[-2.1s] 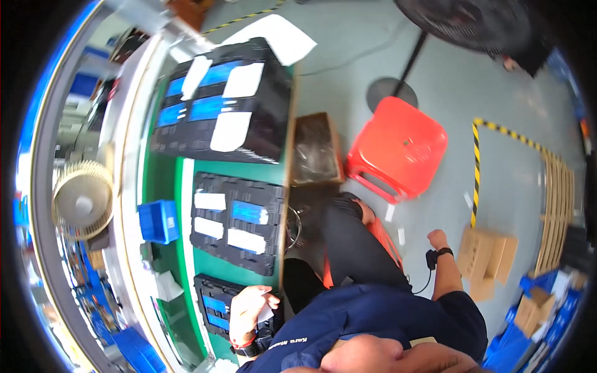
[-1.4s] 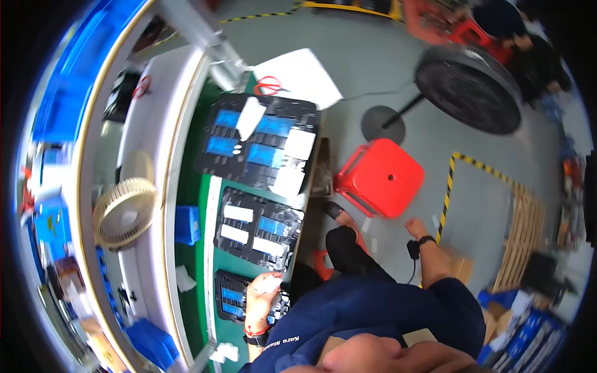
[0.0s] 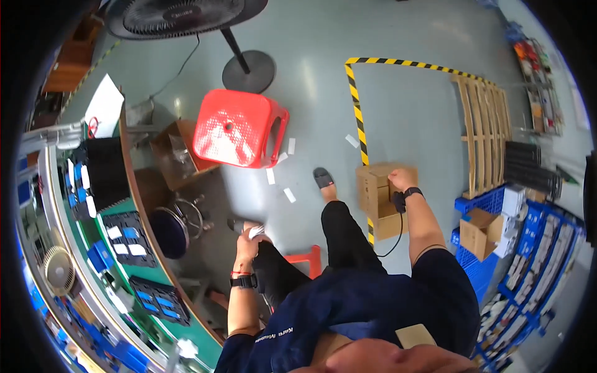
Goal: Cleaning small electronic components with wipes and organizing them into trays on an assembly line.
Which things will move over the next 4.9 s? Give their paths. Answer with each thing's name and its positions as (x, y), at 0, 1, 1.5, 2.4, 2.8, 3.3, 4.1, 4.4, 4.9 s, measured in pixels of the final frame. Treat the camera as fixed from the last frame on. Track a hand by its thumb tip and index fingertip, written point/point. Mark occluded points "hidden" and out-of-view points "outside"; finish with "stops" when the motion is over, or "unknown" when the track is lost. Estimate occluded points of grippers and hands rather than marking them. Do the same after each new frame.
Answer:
bunch of white wipes: (256, 232) (270, 177) (269, 176) (291, 197) (296, 195) (290, 189) (271, 186) (268, 183) (263, 182)
white wipe strip: (352, 141) (352, 141) (347, 144) (291, 161) (288, 159) (281, 166) (265, 182) (265, 183) (267, 187)
white wipe strip: (292, 145) (292, 145) (292, 145) (292, 152) (293, 153) (287, 160) (274, 176) stops
white wipe strip: (281, 158) (281, 158) (281, 158) (281, 158) (281, 158) (287, 155) (264, 180) (266, 183) hidden
left hand: (256, 236)/(255, 230) (272, 180)/(268, 179) (273, 178)/(267, 179) (296, 199)/(288, 201) (296, 198)/(294, 199) (292, 191)/(288, 190) (274, 184)/(269, 183) (268, 182)/(265, 178) (264, 181)/(260, 179)
right hand: (389, 176)/(391, 176) (356, 139)/(363, 138) (358, 141)/(363, 138) (299, 151)/(298, 151) (299, 153)/(296, 148) (288, 149)/(286, 147) (283, 174)/(273, 166) (279, 178)/(276, 174) (275, 174)/(275, 171)

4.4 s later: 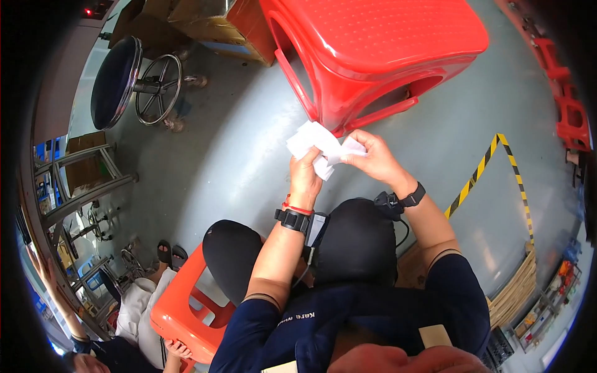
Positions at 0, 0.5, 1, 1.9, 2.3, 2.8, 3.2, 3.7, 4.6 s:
bunch of white wipes: (312, 145) (311, 138) (315, 134) (236, 289) (226, 321) (157, 303) (82, 256) (73, 248) (75, 262)
orange plastic stool: (189, 306) (189, 306) (189, 306) (189, 306) (189, 306) (189, 306) (189, 306) (197, 287) (213, 254)
left hand: (316, 145)/(315, 134) (314, 138)/(311, 127) (318, 138)/(319, 125) (237, 295)/(238, 283) (227, 325)/(228, 320) (158, 310)/(164, 305) (82, 261)/(84, 258) (79, 259)/(73, 255) (78, 269)/(74, 266)
right hand: (342, 159)/(343, 149) (345, 146)/(350, 143) (334, 135)/(331, 130) (314, 335)/(289, 292) (214, 314)/(168, 255) (181, 115)/(173, 96) (176, 105)/(176, 98) (235, 193)/(241, 195) (227, 286)/(233, 283)

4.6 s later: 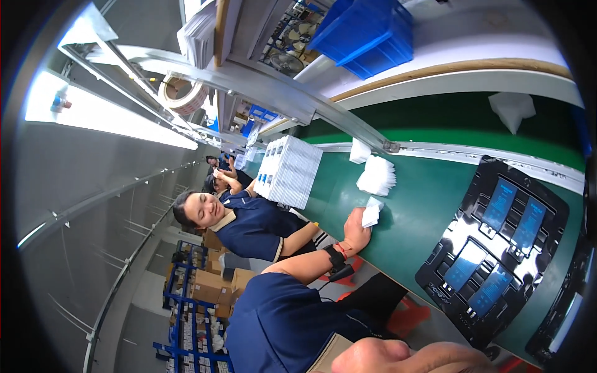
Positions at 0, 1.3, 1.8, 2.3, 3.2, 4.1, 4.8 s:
bunch of white wipes: (371, 213) (379, 220) (374, 214) (366, 204) (418, 227) (447, 246) (461, 236)
orange plastic stool: (406, 317) (446, 325) (463, 312) (454, 315) (454, 315) hidden hidden
black tray with blue components: (494, 250) (494, 250) (494, 250) (494, 250) (462, 257) (466, 252) (466, 252)
left hand: (367, 220)/(366, 212) (373, 225)/(372, 216) (369, 221)/(370, 213) (363, 205)/(363, 202) (419, 238)/(432, 225) (447, 260)/(457, 238) (466, 243)/(475, 225)
right hand: (381, 326)/(382, 326) (475, 300)/(482, 300) (505, 307)/(514, 303) (495, 354)/(497, 352) (496, 280)/(525, 251) (448, 259)/(463, 252) (473, 247)/(479, 248)

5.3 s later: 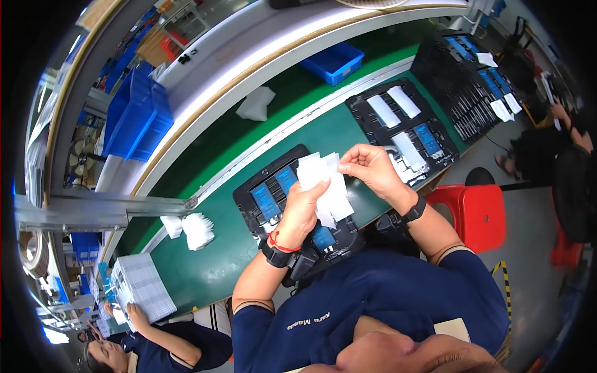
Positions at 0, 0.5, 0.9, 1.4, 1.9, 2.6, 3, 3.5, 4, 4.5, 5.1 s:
bunch of white wipes: (324, 185) (339, 174) (333, 177) stops
white wipe strip: hidden (394, 151) (434, 142) (428, 140) (433, 138) (427, 140) (427, 141) (429, 142) (429, 142) (442, 142) (426, 136)
left hand: (328, 180)/(329, 169) (343, 171)/(342, 162) (336, 174)/(335, 167) stops
right hand: (340, 167)/(342, 166) (401, 142)/(403, 142) (434, 133)/(435, 132) (428, 133)/(430, 127) (445, 141)/(439, 139) (437, 146)/(433, 144) (439, 146)/(434, 142) (443, 153)/(435, 143) (443, 163)/(435, 153) (442, 138)/(430, 123) (429, 155)/(426, 142)

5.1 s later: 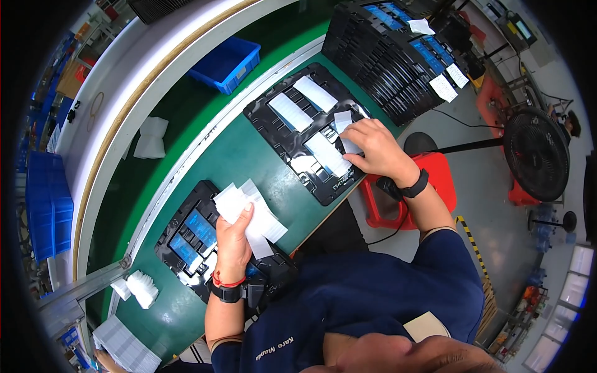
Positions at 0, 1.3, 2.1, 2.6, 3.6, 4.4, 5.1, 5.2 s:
bunch of white wipes: (249, 212) (243, 211) (214, 281) (214, 299) (180, 237) (183, 218) (158, 210) (175, 211)
white wipe strip: hidden hidden hidden hidden (236, 230) (232, 219) (217, 224) (225, 229)
flat blue component: (201, 228) (201, 228) (201, 228) (201, 228) (201, 228) (207, 225) (185, 216) (200, 222)
left hand: (249, 206)/(247, 195) (244, 206)/(242, 194) (212, 277)/(210, 262) (212, 296)/(204, 279) (182, 242)/(185, 232) (188, 226)/(193, 214) (169, 208)/(165, 197) (184, 209)/(180, 200)
right hand: (355, 151)/(348, 138) (477, 335)/(523, 253) outside outside (223, 220)/(228, 218) (223, 214)/(228, 213) (208, 207)/(207, 205) (209, 205)/(208, 204)

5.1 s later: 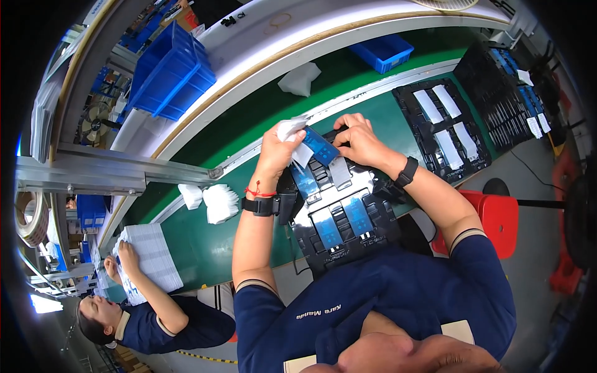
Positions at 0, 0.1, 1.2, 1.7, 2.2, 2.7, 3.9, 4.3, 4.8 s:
bunch of white wipes: (293, 131) (308, 140) (326, 150) (310, 165) (307, 171) (277, 156) (304, 167) (292, 168) (287, 174)
white wipe strip: hidden hidden hidden hidden (329, 194) (327, 185) (382, 155) (472, 196) (451, 177)
flat blue component: (320, 146) (331, 157) (338, 168) (334, 164) (330, 160) stops
left hand: (306, 133)/(304, 124) (319, 141)/(318, 134) (328, 150)/(330, 145) (325, 166)/(321, 155) (326, 182)/(321, 164) (292, 160)/(292, 154) (318, 177)/(317, 162) (304, 172)/(300, 156) (295, 176)/(292, 160)
right hand: (337, 152)/(337, 150) (338, 150)/(337, 149) (343, 146)/(337, 140) (326, 171)/(332, 160) (321, 170)/(325, 167) (331, 169)/(334, 166) (403, 149)/(406, 150) (473, 199)/(474, 200) (458, 178)/(456, 180)

